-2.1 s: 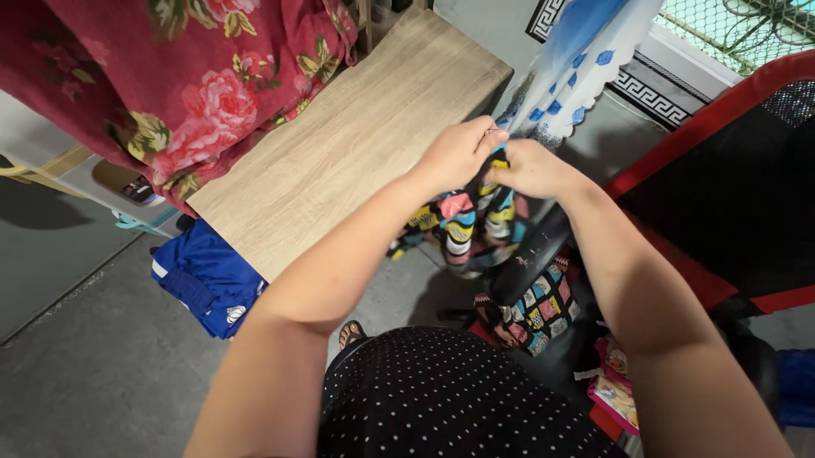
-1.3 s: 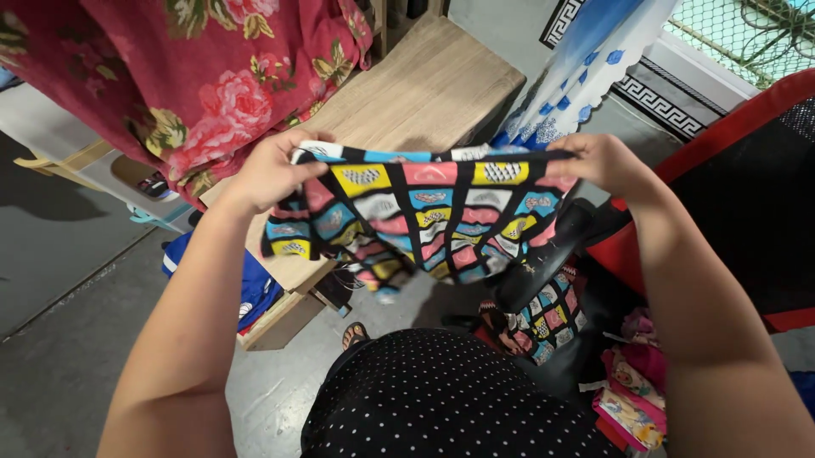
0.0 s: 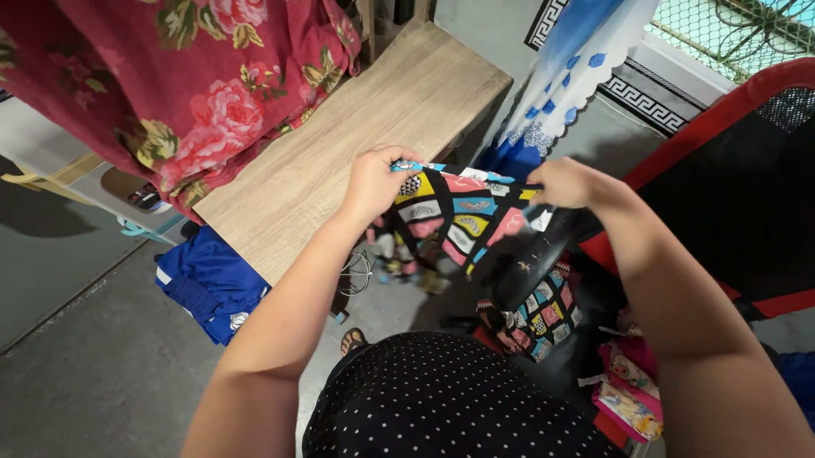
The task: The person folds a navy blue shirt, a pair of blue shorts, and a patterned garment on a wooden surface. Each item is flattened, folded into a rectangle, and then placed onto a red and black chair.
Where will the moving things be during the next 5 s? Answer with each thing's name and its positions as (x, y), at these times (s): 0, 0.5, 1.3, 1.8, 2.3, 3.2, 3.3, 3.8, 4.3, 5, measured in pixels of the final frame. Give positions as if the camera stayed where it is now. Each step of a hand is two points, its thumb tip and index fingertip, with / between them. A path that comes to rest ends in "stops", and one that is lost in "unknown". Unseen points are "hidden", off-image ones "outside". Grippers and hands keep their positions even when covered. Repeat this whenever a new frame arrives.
black shirt with colorful heart squares: (452, 216) (439, 195) (418, 187) (353, 156) (300, 181) (369, 215) (376, 213) (375, 203) (387, 145) (340, 125)
left hand: (419, 168)/(415, 157) (406, 136)/(408, 132) (441, 142)/(437, 130) (335, 29)/(336, 23) (169, 61)/(167, 46) (180, 186)/(174, 170) (186, 184)/(182, 171) (177, 181)/(172, 172) (178, 163)/(186, 171) (173, 119)/(186, 121)
right hand: (535, 205)/(530, 188) (547, 148)/(540, 132) (499, 112)/(481, 117) (407, 248)/(394, 263) (473, 205)/(456, 203) (559, 150)/(557, 145) (559, 140)/(559, 135) (566, 106)/(570, 104) (575, 8)/(587, 7) outside

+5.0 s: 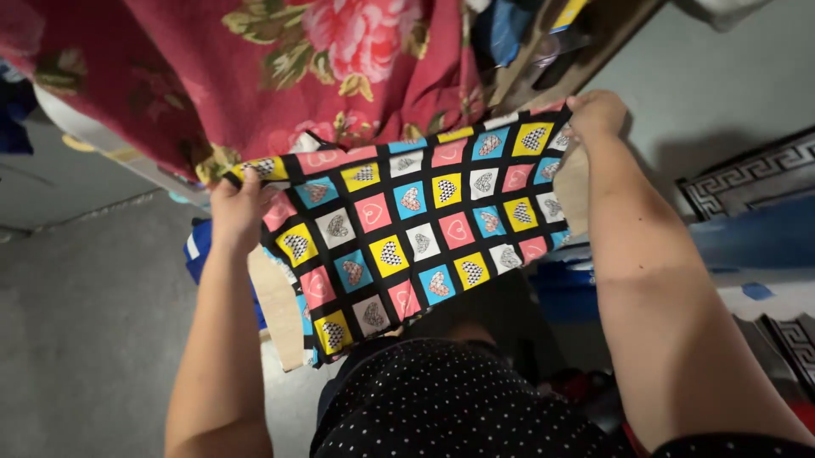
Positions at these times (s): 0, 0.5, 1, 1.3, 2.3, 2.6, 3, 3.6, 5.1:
black shirt with colorful heart squares: (414, 229) (416, 245) (430, 274) (432, 277) (418, 251) (417, 242) (418, 254) (417, 240) (436, 227)
left hand: (250, 168)/(263, 170) (287, 296)/(294, 303) (292, 295)/(281, 300) (271, 277)/(296, 277) (256, 254)/(245, 260) (291, 270)/(257, 263) (342, 293)/(307, 277) (303, 262)/(296, 251) (311, 292)/(301, 307)
right hand: (569, 97)/(575, 103) (573, 190)/(572, 193) (553, 223)/(547, 212) (552, 193)/(536, 207) (518, 163)/(530, 133) (533, 176)/(543, 144) (393, 229)/(396, 220) (363, 256)/(355, 242) (572, 233)/(569, 241)

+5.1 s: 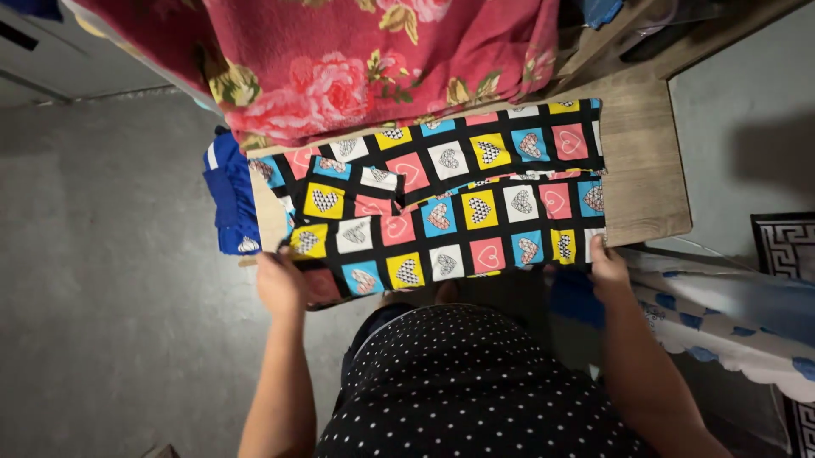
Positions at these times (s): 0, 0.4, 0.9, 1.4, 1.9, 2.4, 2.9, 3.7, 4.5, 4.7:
black shirt with colorful heart squares: (439, 201) (443, 215) (442, 231) (444, 231) (441, 233) (439, 244) (441, 216) (464, 206) stops
left hand: (290, 250)/(279, 262) (299, 263)/(265, 267) (296, 277)/(259, 279) (297, 279)/(257, 280) (297, 313)/(309, 305) (317, 351)/(319, 350) (283, 246)/(301, 247) (309, 277)/(284, 260) (327, 216)/(333, 204) (332, 210)/(331, 192)
right hand: (597, 235)/(591, 241) (607, 241)/(611, 252) (603, 236)/(614, 246) (612, 236)/(616, 247) (598, 294)/(591, 289) (598, 295)/(595, 288) (613, 183)/(605, 179) (619, 208)/(644, 203) (409, 207)/(402, 190) (408, 203)/(401, 185)

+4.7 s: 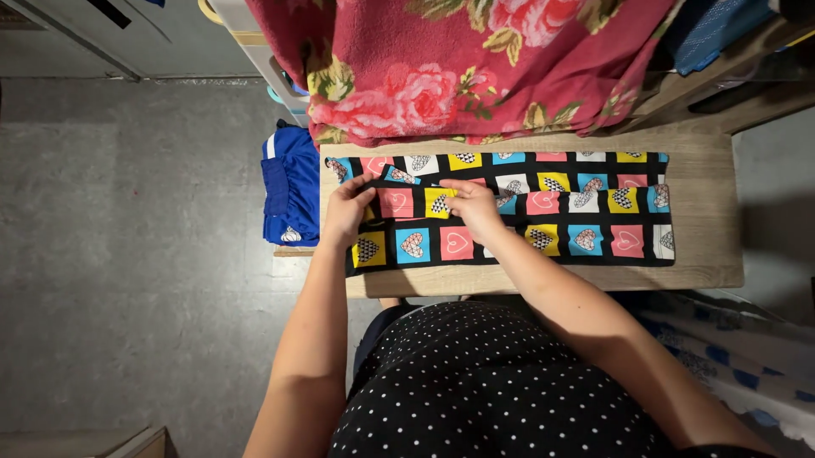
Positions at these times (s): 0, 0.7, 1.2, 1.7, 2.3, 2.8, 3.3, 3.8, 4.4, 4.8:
black shirt with colorful heart squares: (503, 210) (492, 209) (503, 207) (515, 209) (505, 223) (477, 225) (473, 223) (461, 219) stops
left hand: (371, 195)/(373, 178) (434, 221)/(424, 184) (439, 221)/(429, 182) (493, 243)/(482, 196) (458, 213)/(457, 195) (420, 225)/(414, 187) (397, 226)/(407, 193) (460, 235)/(455, 196) (437, 188)/(410, 154) (404, 187)/(410, 160)
right hand: (445, 200)/(441, 182) (567, 184)/(591, 173) (654, 197)/(660, 192) (683, 197)/(685, 178) (593, 194)/(605, 156) (465, 235)/(467, 206) (500, 237)/(521, 201) (486, 235)/(501, 199) (505, 192)/(527, 168) (519, 185)/(525, 169)

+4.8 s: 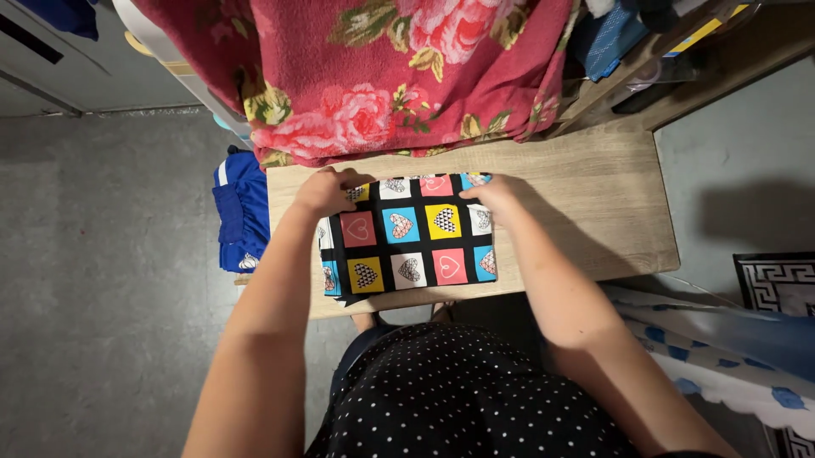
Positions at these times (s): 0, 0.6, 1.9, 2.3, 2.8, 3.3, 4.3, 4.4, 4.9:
black shirt with colorful heart squares: (407, 234) (411, 229) (433, 240) (430, 240) (454, 229) (468, 226) (426, 363) (401, 377) (269, 291)
left hand: (351, 206)/(355, 179) (337, 275)/(349, 266) (346, 189)/(343, 181) (408, 203)/(417, 172) (403, 201)/(368, 174) (433, 247)/(394, 201) (382, 321)/(397, 290) (360, 332)/(378, 296) (224, 258)/(250, 228)
right hand: (463, 195)/(469, 179) (518, 254)/(507, 252) (504, 183)/(508, 181) (422, 216)/(423, 198) (494, 209)/(506, 190) (528, 221)/(565, 210) (477, 400)/(491, 376) (453, 407)/(470, 380) (320, 312)/(331, 301)

